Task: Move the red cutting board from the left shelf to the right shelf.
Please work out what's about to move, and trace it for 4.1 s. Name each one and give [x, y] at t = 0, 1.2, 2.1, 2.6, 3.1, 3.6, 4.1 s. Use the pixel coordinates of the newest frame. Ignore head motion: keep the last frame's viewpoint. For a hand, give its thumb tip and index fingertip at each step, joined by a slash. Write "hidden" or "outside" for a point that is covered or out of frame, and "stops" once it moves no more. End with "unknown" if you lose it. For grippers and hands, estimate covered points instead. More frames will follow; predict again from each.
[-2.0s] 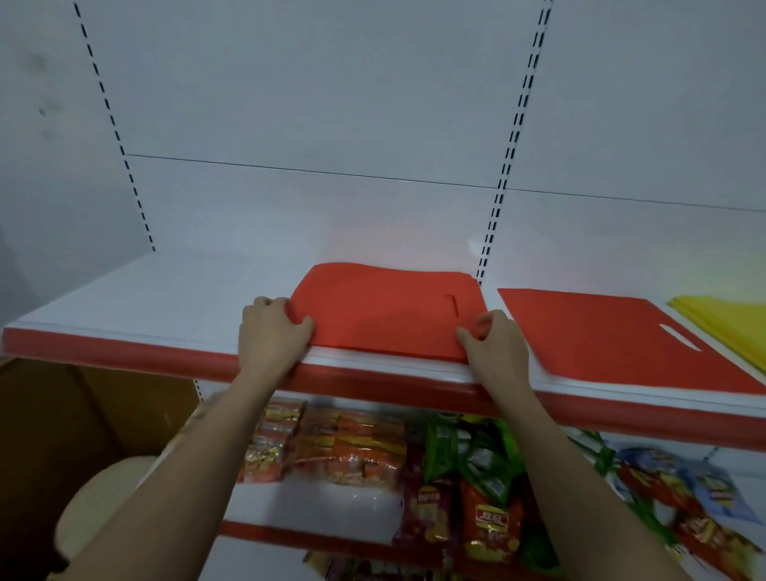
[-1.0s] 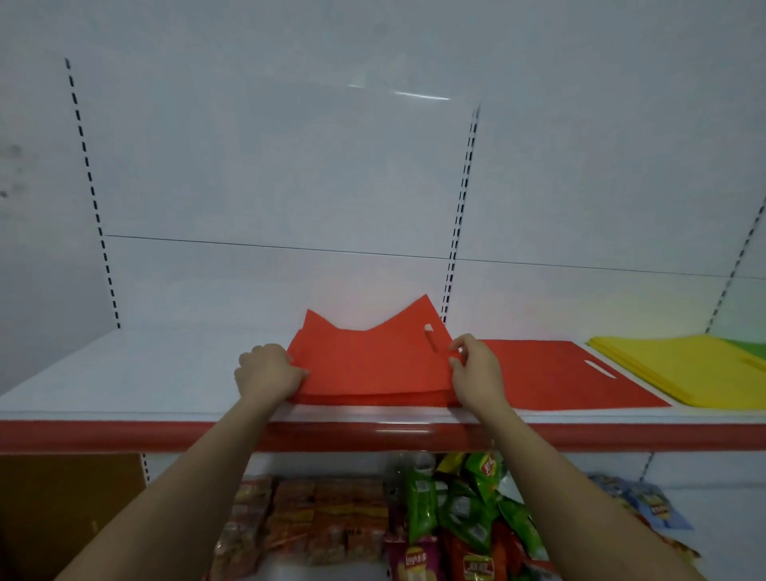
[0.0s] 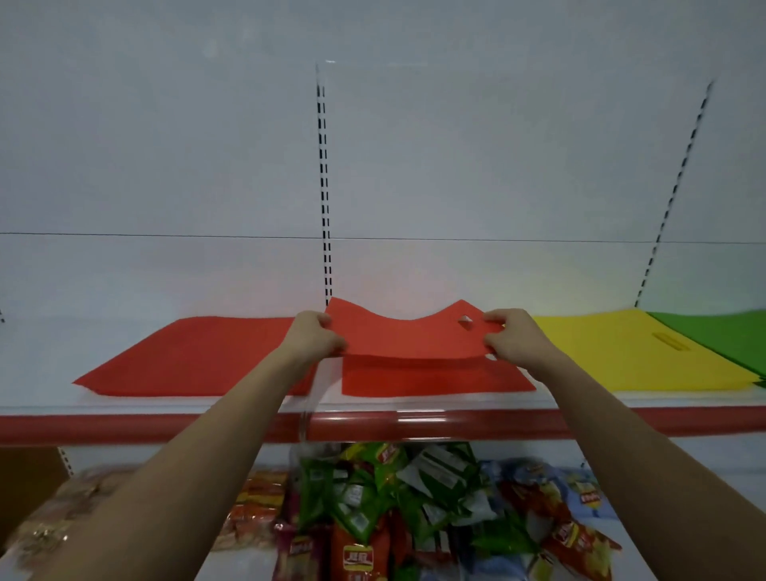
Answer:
red cutting board: [407, 337] [415, 362] stops
red cutting board: [209, 356] [209, 356] [205, 357] [217, 355] [210, 349] [262, 308] [394, 335]
left hand: [341, 354]/[329, 329] [290, 333]/[282, 342] [122, 367]/[117, 358] [145, 364]/[126, 362] [130, 354]/[118, 352] [174, 317]/[182, 292] [331, 352]/[311, 318]
right hand: [492, 343]/[480, 325] [410, 306]/[422, 326] [286, 361]/[284, 354] [292, 360]/[302, 352] [284, 348]/[277, 341] [336, 291]/[328, 287] [477, 340]/[471, 317]

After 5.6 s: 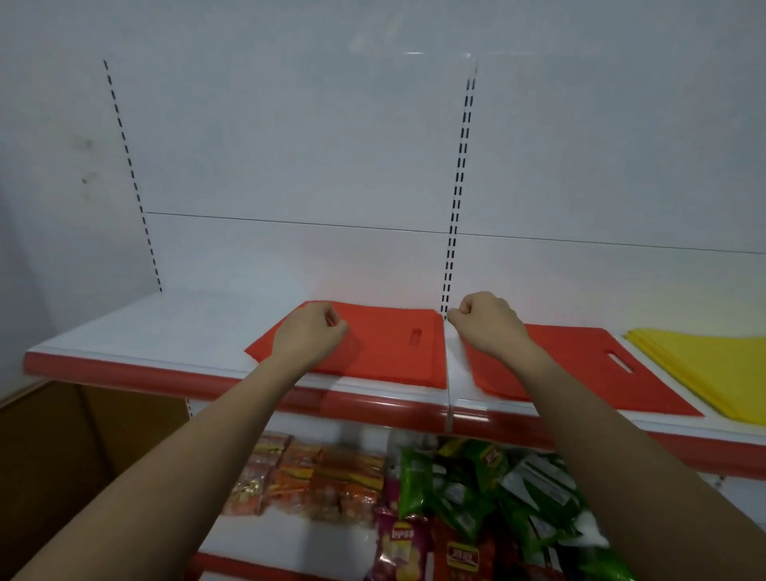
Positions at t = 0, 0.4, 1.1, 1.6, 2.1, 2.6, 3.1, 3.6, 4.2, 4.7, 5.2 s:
red cutting board: [361, 341] [361, 341] [348, 338] [353, 330] [423, 311] [534, 349] [555, 363] [548, 368] stops
left hand: [339, 321]/[339, 329] [267, 346]/[272, 345] [292, 347]/[273, 336] [279, 329]/[278, 326] [348, 327]/[352, 297] [473, 362]/[459, 337] [503, 360]/[478, 331] [461, 335]/[456, 338] [288, 326]/[291, 332] [288, 339]/[273, 328] [283, 332]/[272, 323]
right hand: [454, 312]/[464, 327] [412, 352]/[415, 354] [430, 357]/[435, 348] [442, 354]/[415, 341] [512, 317]/[507, 297] [627, 369]/[618, 347] [641, 362]/[657, 356] [598, 330]/[605, 345] [420, 338]/[425, 348] [418, 353]/[433, 349] [423, 349]/[434, 353]

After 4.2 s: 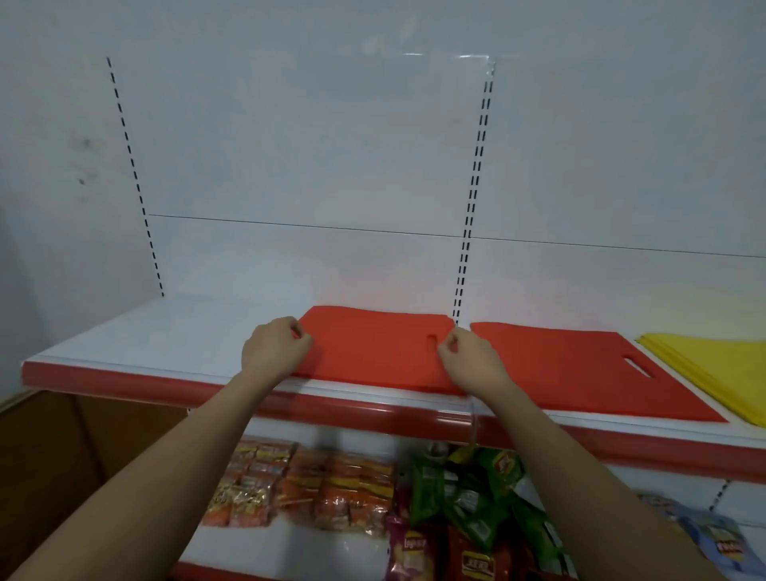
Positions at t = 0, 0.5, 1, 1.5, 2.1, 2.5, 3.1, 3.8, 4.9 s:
red cutting board: [375, 347] [366, 347] [366, 342] [372, 324] [443, 309] [541, 341] [580, 370] [575, 376] [575, 376]
red cutting board: hidden hidden hidden [376, 357] [376, 357] [376, 357] [376, 357] [376, 357] [362, 347]
left hand: [304, 334]/[306, 339] [301, 346]/[284, 334] [297, 339]/[285, 330] [292, 316]/[296, 317] [368, 318]/[366, 293] [489, 365]/[462, 325] [539, 375]/[502, 337] [468, 333]/[457, 343] [300, 352]/[278, 345]
right hand: [441, 344]/[445, 356] [436, 359]/[451, 355] [442, 355]/[454, 359] [450, 333]/[449, 340] [538, 321]/[526, 302] [629, 358]/[628, 332] [678, 375]/[684, 362] [614, 328]/[629, 354] [444, 361]/[459, 369]

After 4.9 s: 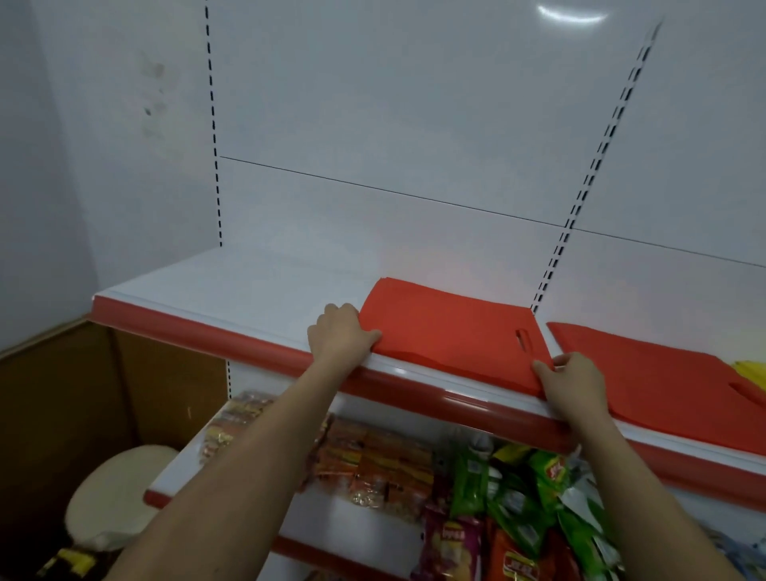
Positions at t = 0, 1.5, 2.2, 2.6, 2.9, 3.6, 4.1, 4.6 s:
red cutting board: [449, 332] [542, 272] [683, 366] [677, 390] stops
red cutting board: hidden [482, 340] [482, 340] [482, 340] [482, 340] [482, 340] [454, 333] [452, 333]
left hand: [379, 327]/[353, 316] [423, 271]/[448, 259] [620, 372]/[592, 338] [632, 389]/[597, 351] [641, 356]/[607, 327] [461, 300]/[448, 305] [380, 322]/[366, 307] [374, 316]/[364, 309]
right hand: [537, 361]/[551, 371] [659, 305]/[641, 277] outside outside outside [605, 328]/[613, 352] [539, 357]/[546, 356] [541, 355]/[551, 358]

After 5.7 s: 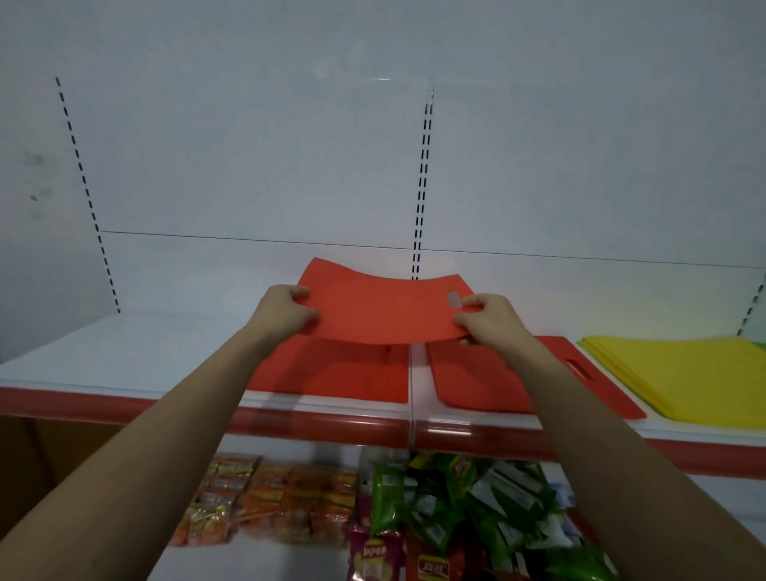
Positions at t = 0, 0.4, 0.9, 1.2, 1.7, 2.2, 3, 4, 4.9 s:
red cutting board: [383, 308] [484, 325] [515, 372] [519, 379] stops
red cutting board: [335, 368] [335, 368] [335, 368] [335, 368] [335, 368] [315, 358] [316, 358] [358, 314] [519, 364]
left hand: [315, 319]/[306, 293] [430, 339]/[407, 305] [470, 372]/[445, 349] [453, 345]/[434, 326] [353, 324]/[348, 328] [254, 358]/[249, 352] [252, 359]/[241, 350] [272, 317]/[288, 300] [472, 384]/[442, 346]
right hand: [459, 320]/[456, 304] [571, 346]/[562, 328] [589, 370]/[601, 363] [588, 331]/[589, 321] [467, 312]/[477, 323] [383, 362]/[399, 359] [399, 366]/[403, 369] [433, 310]/[427, 299] [603, 391]/[594, 377]

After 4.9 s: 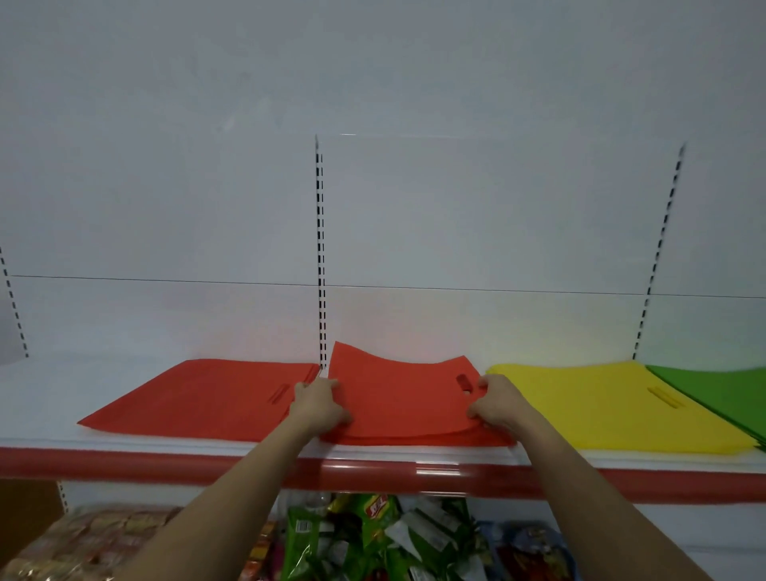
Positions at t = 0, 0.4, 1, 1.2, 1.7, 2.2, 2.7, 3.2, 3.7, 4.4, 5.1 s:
red cutting board: [209, 399] [209, 399] [209, 399] [209, 399] [201, 400] [213, 395] [211, 378] [288, 344] [397, 392] [401, 403] [401, 403]
left hand: [353, 417]/[333, 380] [348, 397]/[333, 368] [205, 358]/[209, 360] [155, 364]/[158, 369] [125, 407]/[133, 393] [152, 401]/[141, 397] [133, 375]/[136, 365] [209, 361]/[221, 340] [331, 407]/[330, 388] [339, 388]/[332, 367] [161, 381]/[163, 382]
right hand: [476, 419]/[472, 405] [469, 385]/[487, 376] [333, 342]/[341, 354] [281, 367]/[284, 376] [266, 411]/[283, 404] [278, 406]/[285, 408] [281, 380]/[286, 382] [361, 353]/[348, 348] [471, 403]/[469, 404] [470, 370]/[475, 360] [268, 392]/[274, 399]

